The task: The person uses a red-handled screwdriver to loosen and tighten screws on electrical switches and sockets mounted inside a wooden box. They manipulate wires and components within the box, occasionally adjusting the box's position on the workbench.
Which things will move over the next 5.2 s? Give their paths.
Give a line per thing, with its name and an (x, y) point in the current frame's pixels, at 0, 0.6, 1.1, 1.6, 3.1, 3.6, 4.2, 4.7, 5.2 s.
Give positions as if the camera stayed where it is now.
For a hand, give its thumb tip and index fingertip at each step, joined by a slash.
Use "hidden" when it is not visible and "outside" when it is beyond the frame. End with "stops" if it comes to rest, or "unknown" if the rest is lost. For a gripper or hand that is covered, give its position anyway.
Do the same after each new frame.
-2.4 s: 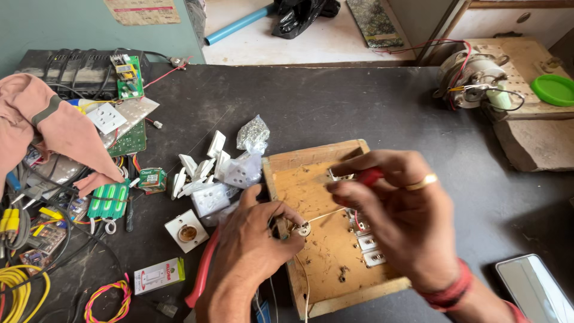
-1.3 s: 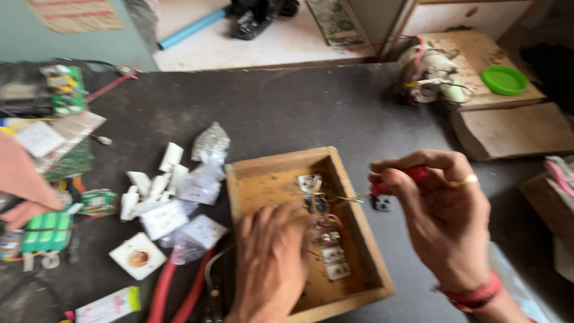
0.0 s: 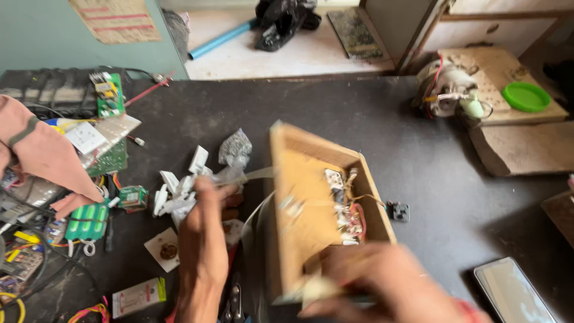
red-handled screwdriver: hidden hidden hidden hidden (418, 194) (397, 210) (401, 216) (387, 226) (395, 239)
wooden switchboard box: (325, 220) (351, 249) (352, 244) (360, 237) (340, 264) stops
short red wire loop: (357, 218) hidden hidden hidden (367, 254) (367, 254) (368, 272) (368, 288) (364, 287)
left hand: (198, 183)/(234, 188) (312, 223)/(297, 204) (339, 259)/(309, 223) (352, 253)/(301, 205) (347, 273)/(327, 231) (371, 277)/(344, 244) (350, 295)/(341, 282) (346, 290)/(337, 280) (343, 292)/(340, 280)
right hand: (329, 314)/(345, 300) (398, 187)/(366, 201) (417, 208)/(374, 212) (465, 192)/(441, 185) (418, 195)/(415, 171) (390, 217)/(391, 187) (388, 231)/(383, 202) (374, 244)/(370, 210) (378, 257)/(384, 215)

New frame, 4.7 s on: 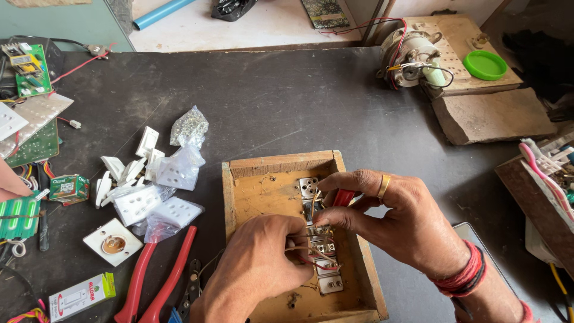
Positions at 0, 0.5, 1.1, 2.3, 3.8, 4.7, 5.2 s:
red-handled screwdriver: (342, 200) (349, 213) (347, 244) (344, 237) (413, 214) (437, 185) (391, 222)
short red wire loop: (328, 265) (323, 264) (325, 257) (325, 258) (304, 208) (396, 159) (380, 186)
left hand: (306, 269)/(296, 260) (302, 271)/(299, 259) (308, 270)/(302, 259) (306, 276)/(298, 267) (323, 234)/(313, 221) (290, 182)/(287, 185) (315, 276)/(316, 242)
right hand: (328, 220)/(323, 185) (332, 233)/(337, 188) (345, 263)/(337, 218) (363, 245)/(353, 221) (371, 218)/(372, 194) (409, 176)/(398, 173) (386, 234)/(386, 201)

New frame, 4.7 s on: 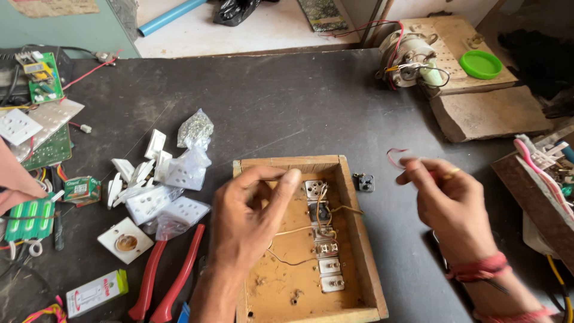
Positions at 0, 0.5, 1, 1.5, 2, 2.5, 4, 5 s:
red-handled screwdriver: (435, 179) (391, 214) (367, 233) (369, 235) (376, 219) (363, 220) (356, 229) (358, 224)
short red wire loop: (396, 156) (379, 180) stops
left hand: (295, 179)/(292, 182) (320, 268)/(320, 237) (319, 259)/(319, 241) (316, 261)/(317, 243) (323, 254)/(320, 240) (321, 255)/(320, 240) (323, 257)/(323, 237) (323, 239)/(326, 230)
right hand: (408, 171)/(397, 170) (387, 226)/(386, 194) (371, 235)/(382, 217) (370, 230)/(367, 209) (384, 216)/(398, 196) (370, 219)/(376, 201) (372, 229)/(366, 202) (380, 222)/(370, 201)

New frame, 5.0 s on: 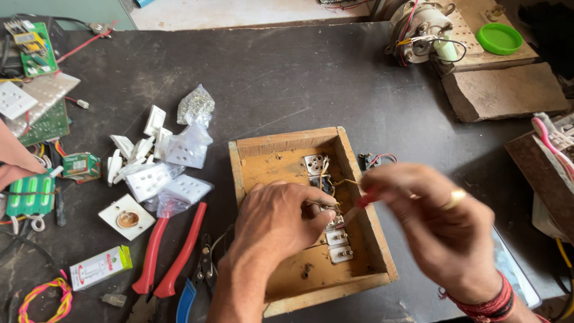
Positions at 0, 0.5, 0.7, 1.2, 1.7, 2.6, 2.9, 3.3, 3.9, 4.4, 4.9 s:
red-handled screwdriver: (366, 200) hidden hidden hidden (382, 202) (380, 190) (379, 185) (417, 172) (359, 194) (381, 181) (357, 193)
short red wire loop: (386, 158) (386, 158) (386, 158) (386, 158) (386, 158) (386, 158) (386, 158) (397, 148) (393, 136) stops
left hand: (328, 218)/(330, 208) (328, 213)/(327, 200) (326, 218)/(330, 203) (318, 217)/(331, 210) (325, 220)/(322, 212) (318, 206)/(316, 194) (317, 207)/(317, 195) (312, 200)/(317, 190) (321, 246)/(316, 231) (314, 226)/(309, 199) (319, 226)/(319, 202)
right hand: (389, 199)/(381, 177) (348, 217)/(354, 207) (344, 226)/(351, 215) (346, 229)/(351, 213) (347, 205)/(339, 198) (334, 200)/(336, 187) (349, 180)/(351, 177) (393, 164)/(397, 146) (372, 171)/(359, 158) (364, 189)/(377, 144) (338, 204)/(349, 159)

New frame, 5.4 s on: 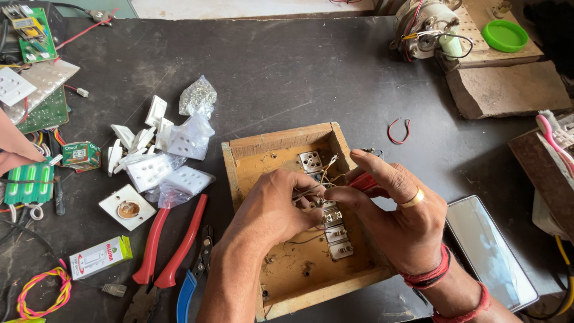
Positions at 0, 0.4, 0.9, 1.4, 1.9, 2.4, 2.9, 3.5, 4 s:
red-handled screwdriver: (361, 184) (356, 180) (347, 186) (343, 179) (341, 181) (348, 175) (349, 175) (345, 177) (349, 172)
left hand: (319, 219)/(320, 197) (320, 218)/(323, 196) (321, 220)/(322, 196) (320, 221)/(323, 195) (319, 220)/(322, 196) (315, 220)/(319, 198) (315, 218)/(317, 199) (319, 218)/(320, 198) (310, 218)/(307, 181)
right hand: (338, 193)/(355, 150) (341, 195)/(346, 150) (345, 199)/(333, 157) (354, 194)/(348, 154) (356, 193)/(343, 161) (366, 186)/(353, 160) (370, 183)/(361, 155) (362, 190)/(350, 155) (339, 194)/(310, 172)

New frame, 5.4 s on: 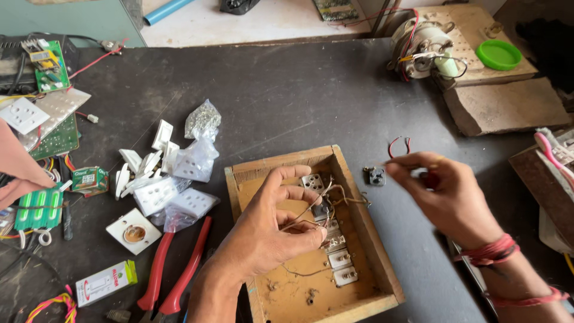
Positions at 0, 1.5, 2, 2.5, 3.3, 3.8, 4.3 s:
red-handled screwdriver: (431, 181) (365, 222) (364, 224) (356, 227) (420, 172) (382, 197) (374, 197)
short tan wire piece: (381, 167) (401, 189) (401, 189) (401, 189) (401, 189) hidden hidden
left hand: (323, 237)/(310, 170) (312, 233)/(315, 220) (316, 233)/(313, 225) (313, 225)/(315, 219) (324, 221)/(317, 218) stops
right hand: (390, 180)/(387, 171) (344, 225)/(340, 212) (336, 230)/(340, 217) (347, 233)/(336, 217) (416, 172)/(401, 144) (369, 207)/(376, 179) (362, 209)/(367, 180)

